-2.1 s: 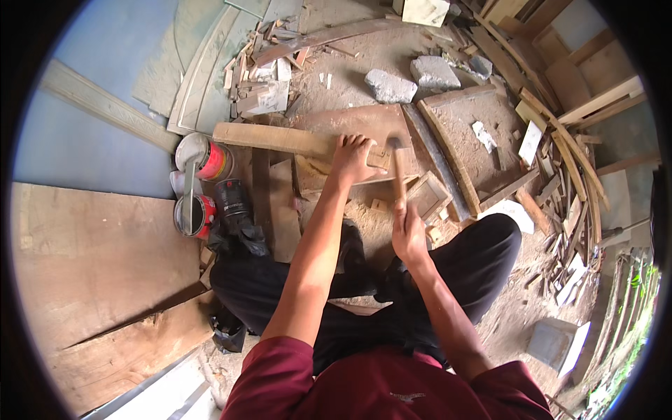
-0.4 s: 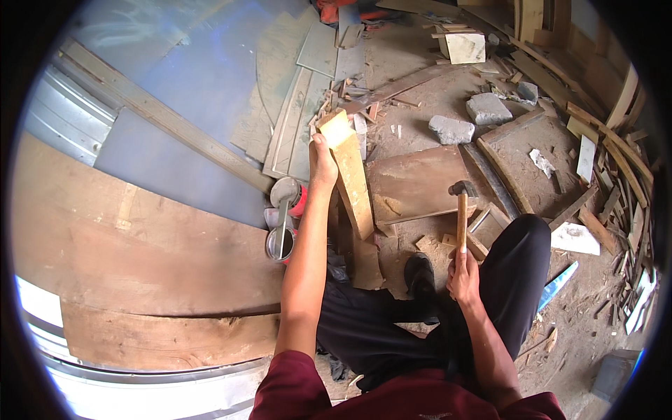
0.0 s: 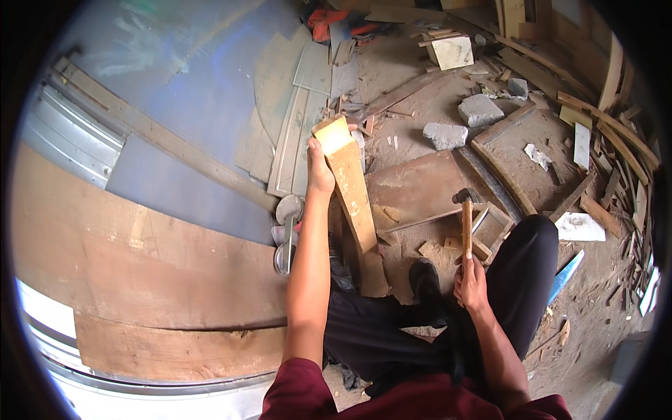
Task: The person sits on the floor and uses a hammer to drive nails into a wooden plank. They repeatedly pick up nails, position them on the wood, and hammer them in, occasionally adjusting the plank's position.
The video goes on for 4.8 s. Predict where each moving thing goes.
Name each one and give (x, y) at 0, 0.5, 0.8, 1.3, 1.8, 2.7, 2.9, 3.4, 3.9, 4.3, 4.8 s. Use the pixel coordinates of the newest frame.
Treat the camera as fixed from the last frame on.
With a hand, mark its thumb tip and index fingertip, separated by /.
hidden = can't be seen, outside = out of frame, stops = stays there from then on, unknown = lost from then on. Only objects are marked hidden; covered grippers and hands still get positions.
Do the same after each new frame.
claw hammer with wooden handle: (467, 224) (490, 229) (503, 238) (525, 242) (494, 212) (495, 226) (493, 183) (512, 265) (514, 261) stops
light wooden plank with white stripe: (349, 181) (390, 171) (457, 120) (399, 208) (403, 211) (402, 212) (403, 212) (402, 211) (421, 178) (409, 177) (408, 185)
left hand: (301, 140)/(347, 125) (384, 110)/(390, 114) (472, 130)/(448, 124) (468, 203)/(456, 178) (459, 185)/(454, 187) (457, 184)/(452, 188) (457, 185)/(452, 188) (467, 189)/(456, 186) (442, 163)/(440, 163) (397, 119)/(431, 127) (373, 109)/(421, 113)
right hand: (469, 252)/(458, 265) (487, 256)/(475, 260) (496, 267)/(485, 267) (506, 270)/(500, 275) (486, 247)/(481, 253) (496, 258)/(488, 274) (493, 226)/(485, 239) (510, 289)/(503, 304) (508, 281)/(498, 300) stops

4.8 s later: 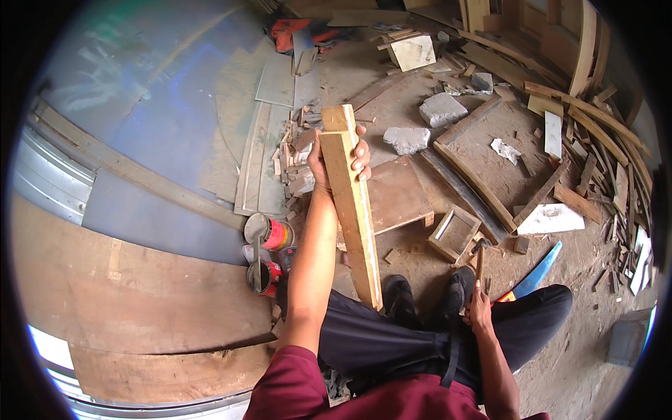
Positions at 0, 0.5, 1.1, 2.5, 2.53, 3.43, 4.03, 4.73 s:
claw hammer with wooden handle: (480, 262) (471, 263) (364, 309) stops
light wooden plank with white stripe: (353, 205) (364, 203) (431, 231) (438, 262) (436, 261) (404, 251) (434, 238) (406, 230)
thick brown wooden beam: (312, 213) (312, 213) (312, 213) (298, 238) (294, 239) (246, 247) (404, 221) (398, 242)
left hand: (311, 131)/(360, 128) (354, 155)/(370, 144) (440, 251)/(427, 223) (311, 264)/(284, 263) (305, 261)/(277, 261) (157, 285)/(162, 265) (332, 275)/(340, 257) (366, 264)/(372, 252)
right hand: (479, 280)/(473, 300) (472, 282)/(473, 294) (420, 286)/(437, 254) (434, 265)/(440, 256) (432, 265)/(438, 256) (400, 250)/(399, 243) (458, 238)/(434, 199) (405, 250)/(399, 212)

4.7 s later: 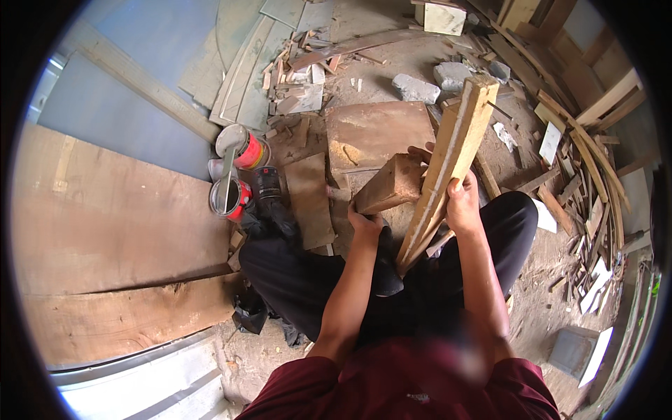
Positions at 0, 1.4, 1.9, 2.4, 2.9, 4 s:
light wooden plank with white stripe: (448, 168) (417, 155) (440, 169) (453, 166) (459, 161) (421, 130)
thick brown wooden beam: (388, 186) (326, 161) (348, 174) (358, 190) (363, 180) (334, 171)
left hand: (352, 201)/(360, 190) (361, 156)/(328, 151) (378, 160)/(336, 138) (387, 178)/(352, 139) (419, 180)/(381, 125) (292, 134)/(301, 117)
right hand: (456, 187)/(434, 150) (423, 143)/(420, 151) (422, 158)/(441, 157) (433, 155)/(452, 159) (452, 151)/(465, 152) (464, 133)/(460, 129)

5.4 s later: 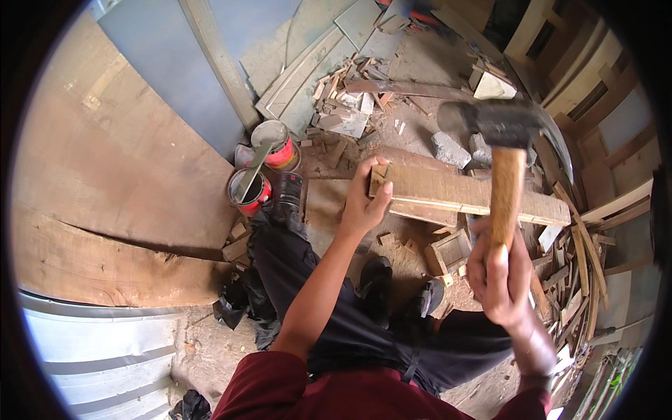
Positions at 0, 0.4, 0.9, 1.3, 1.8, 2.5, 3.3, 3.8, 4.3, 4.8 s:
claw hammer with wooden handle: (506, 189) (491, 165) (462, 189) (498, 177) (511, 185) (461, 211) (495, 166) (533, 177) (470, 192) (540, 176)
light wooden plank with white stripe: (467, 194) (470, 203) (475, 209) (471, 213) (475, 215) (480, 218) (468, 215) (473, 212) stops
left hand: (393, 184)/(384, 161) (410, 198)/(399, 173) (418, 206)/(407, 178) (416, 209)/(406, 181) (418, 209)/(409, 181) (419, 212)/(408, 182) (415, 212)/(392, 166) (419, 215)/(401, 179) (424, 218)/(404, 177) (429, 220)/(414, 180)
right hand: (492, 254)/(473, 232) (488, 226)/(483, 219) (491, 229)/(488, 227) (510, 219)/(504, 225) (499, 232)/(497, 229) (488, 247)/(492, 248) (508, 218)/(502, 224) (510, 221)/(502, 226) (497, 237)/(496, 244) (509, 233)/(506, 231)

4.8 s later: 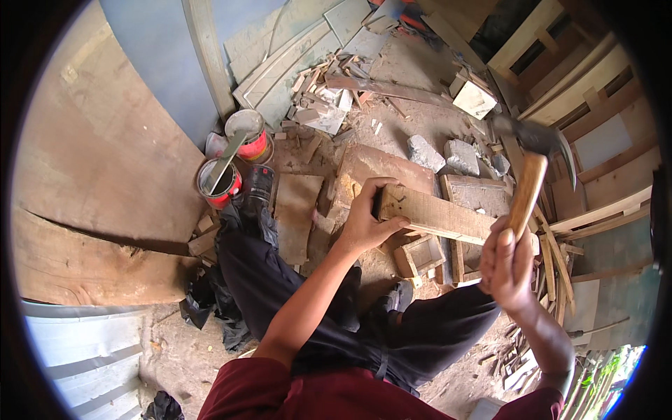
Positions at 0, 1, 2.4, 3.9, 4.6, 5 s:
claw hammer with wooden handle: (527, 189) (532, 201) (554, 210) (471, 250) (473, 241) (487, 231)
light wooden plank with white stripe: (457, 220) (459, 230) (467, 234) (478, 243) (482, 238) (475, 236)
thick brown wooden beam: hidden (348, 233) (353, 237) (364, 237) stops
left hand: (408, 223)/(395, 182) (417, 234)/(408, 194) (430, 248)/(416, 197) (437, 261)/(411, 182) (440, 252)/(407, 173) (439, 255)/(410, 176)
right hand: (492, 241)/(488, 238) (508, 253)/(495, 264) (518, 254)/(507, 275) (478, 283)/(479, 291) (477, 282)/(479, 288) (488, 278)/(484, 290)

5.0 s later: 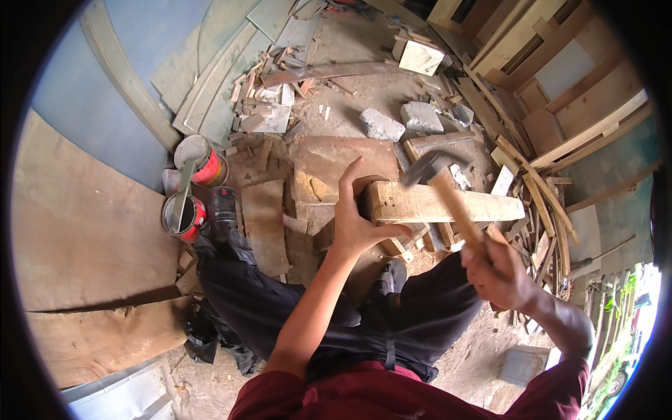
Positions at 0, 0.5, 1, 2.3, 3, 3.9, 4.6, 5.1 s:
claw hammer with wooden handle: (453, 202) (452, 211) (539, 235) (444, 278) stops
light wooden plank with white stripe: (446, 205) (451, 208) (372, 121) (358, 134) (383, 127) (430, 166) (400, 129) (402, 143)
thick brown wooden beam: (327, 236) (307, 219) (295, 207) (299, 229) (301, 223) (351, 252) (329, 247) (328, 250)
dark brown wooden beam: hidden hidden (480, 226) (480, 226) (450, 187) (473, 235) (456, 224) (442, 227)
left hand: (411, 235)/(358, 160) (406, 229)/(355, 160) (248, 150)/(240, 142) (216, 201)/(221, 171) (253, 171)/(235, 153) (431, 186)/(433, 139) (391, 160)/(379, 113) (408, 169)/(390, 116)
right hand: (471, 249)/(470, 261) (455, 248)/(456, 244) (527, 229)/(517, 227) (421, 245)/(439, 244) (481, 183)/(495, 187) (489, 231)/(504, 222) (466, 227)/(489, 215) (454, 241)/(468, 220)

